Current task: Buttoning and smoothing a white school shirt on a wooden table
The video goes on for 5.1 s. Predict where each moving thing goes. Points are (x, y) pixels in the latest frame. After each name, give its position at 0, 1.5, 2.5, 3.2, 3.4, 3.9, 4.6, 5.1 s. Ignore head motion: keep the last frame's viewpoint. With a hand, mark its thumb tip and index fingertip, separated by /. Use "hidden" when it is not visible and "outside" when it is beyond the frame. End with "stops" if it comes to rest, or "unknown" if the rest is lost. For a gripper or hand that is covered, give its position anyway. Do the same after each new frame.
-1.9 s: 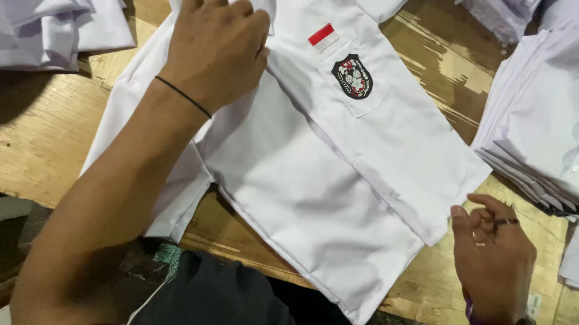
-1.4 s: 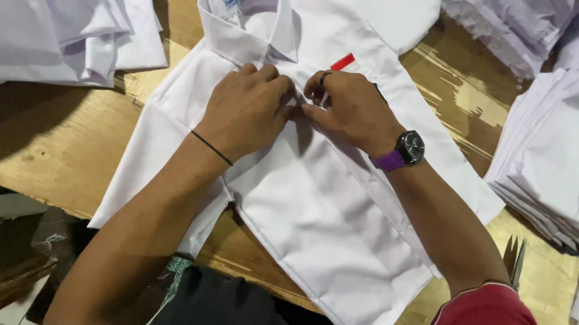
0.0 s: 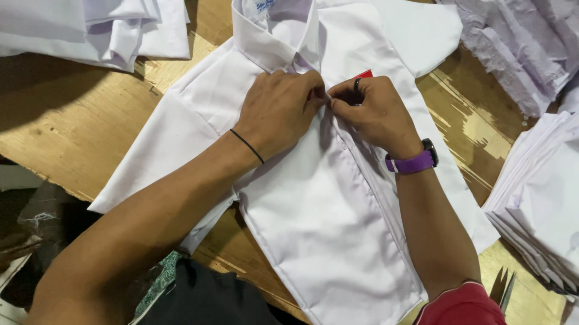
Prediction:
left hand: (318, 100)/(317, 96) (316, 98)/(309, 72) (320, 96)/(317, 87) (318, 99)/(318, 88) (318, 99)/(317, 84) (315, 96)/(310, 62) (315, 98)/(312, 80) (315, 97)/(309, 78)
right hand: (331, 108)/(324, 101) (337, 102)/(322, 95) (316, 115)/(321, 95) (321, 115)/(324, 91) (317, 116)/(323, 93) (314, 115)/(323, 94) stops

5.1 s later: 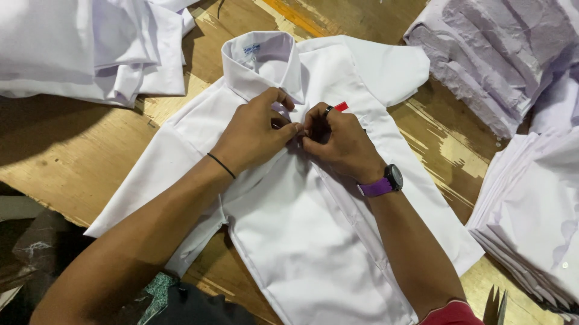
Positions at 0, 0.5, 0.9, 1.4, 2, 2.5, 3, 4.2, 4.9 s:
left hand: (297, 127)/(292, 110) (291, 126)/(294, 108) (294, 127)/(296, 111) (296, 131)/(295, 112) (292, 133)/(293, 115) (292, 132)/(287, 114) (297, 134)/(290, 113) (287, 131)/(289, 104) (267, 101)/(264, 86)
right hand: (299, 140)/(306, 127) (298, 143)/(304, 130) (297, 143)/(303, 128) (300, 144)/(301, 130) (298, 144)/(298, 128) (300, 145)/(297, 129) (304, 141)/(297, 128) (304, 145)/(303, 123) (318, 193)/(327, 152)

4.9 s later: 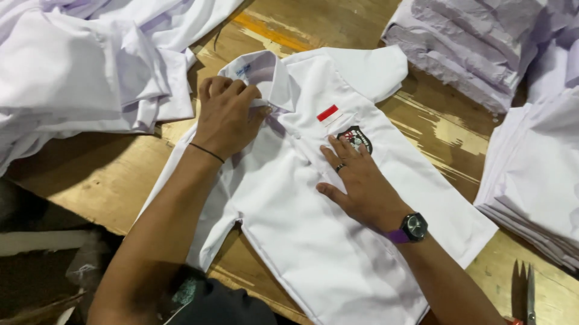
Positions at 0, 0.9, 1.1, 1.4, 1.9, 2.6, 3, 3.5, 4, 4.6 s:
white school shirt with crest and flag patch: (308, 179) (320, 183) (319, 182) (319, 182) (319, 183) (305, 186) (300, 181) (319, 174) stops
left hand: (262, 112)/(258, 100) (277, 113)/(281, 90) (275, 109)/(280, 96) (267, 111)/(280, 100) (270, 104)/(283, 99) (261, 108)/(278, 91) (286, 135)/(286, 139) (307, 155)/(301, 161) (323, 174)/(319, 169) (315, 169)/(321, 161)
right hand: (317, 186)/(322, 149) (357, 207)/(357, 174) (371, 227)/(381, 197) (376, 231)/(385, 200) (372, 238)/(378, 202) (337, 176)/(338, 162) (334, 171)/(333, 168) (336, 167)/(333, 169) (338, 175)/(333, 167) (336, 175)/(330, 162)

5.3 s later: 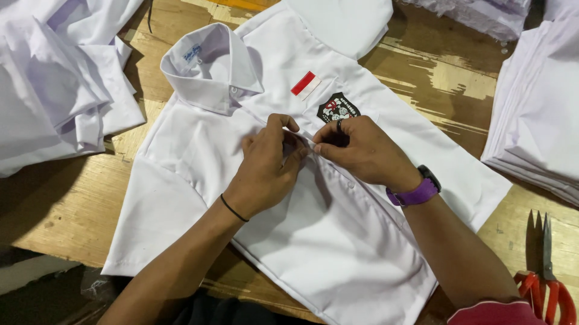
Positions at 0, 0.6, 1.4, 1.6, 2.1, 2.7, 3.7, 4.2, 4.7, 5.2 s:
left hand: (303, 153)/(298, 133) (302, 151)/(296, 131) (299, 155)/(301, 142) stops
right hand: (320, 148)/(315, 147) (318, 149)/(312, 146) (309, 154)/(307, 145) stops

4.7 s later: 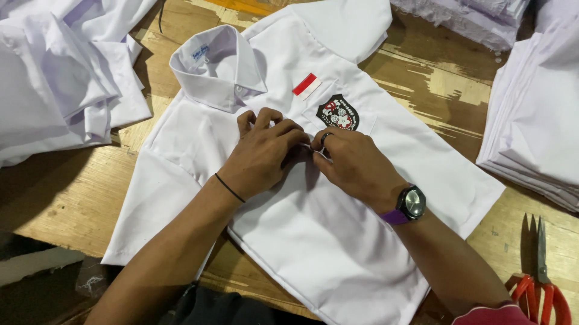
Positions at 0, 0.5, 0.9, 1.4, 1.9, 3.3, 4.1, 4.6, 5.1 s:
left hand: (305, 153)/(300, 144) (306, 151)/(304, 142) (304, 149)/(303, 141) (305, 149)/(304, 144) (302, 149)/(303, 144) (305, 148)/(296, 118) (307, 151)/(298, 122) (301, 151)/(295, 125) (305, 153)/(302, 121)

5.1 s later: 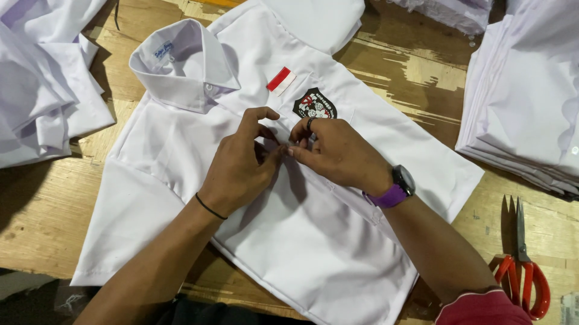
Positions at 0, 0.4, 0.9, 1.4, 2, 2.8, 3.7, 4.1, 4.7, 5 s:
white school shirt with crest and flag patch: (276, 158) (277, 159) (280, 158) (272, 159) (256, 162) (260, 163) stops
left hand: (281, 151)/(276, 118) (280, 149)/(274, 123) (195, 92)/(193, 84) (136, 83)/(107, 69) (141, 76)/(113, 64) (189, 89)/(184, 85) (211, 105)/(197, 65) (190, 84)/(190, 62) (187, 88)/(192, 85) (182, 85)/(193, 71)
right hand: (291, 150)/(294, 143) (293, 149)/(294, 144) (288, 157)/(308, 154) (220, 49)/(225, 46) (203, 49)/(220, 45) (201, 97)/(205, 90) (195, 75)/(222, 90) (218, 75)/(201, 75) (196, 70)/(204, 76) (196, 61)/(210, 75)

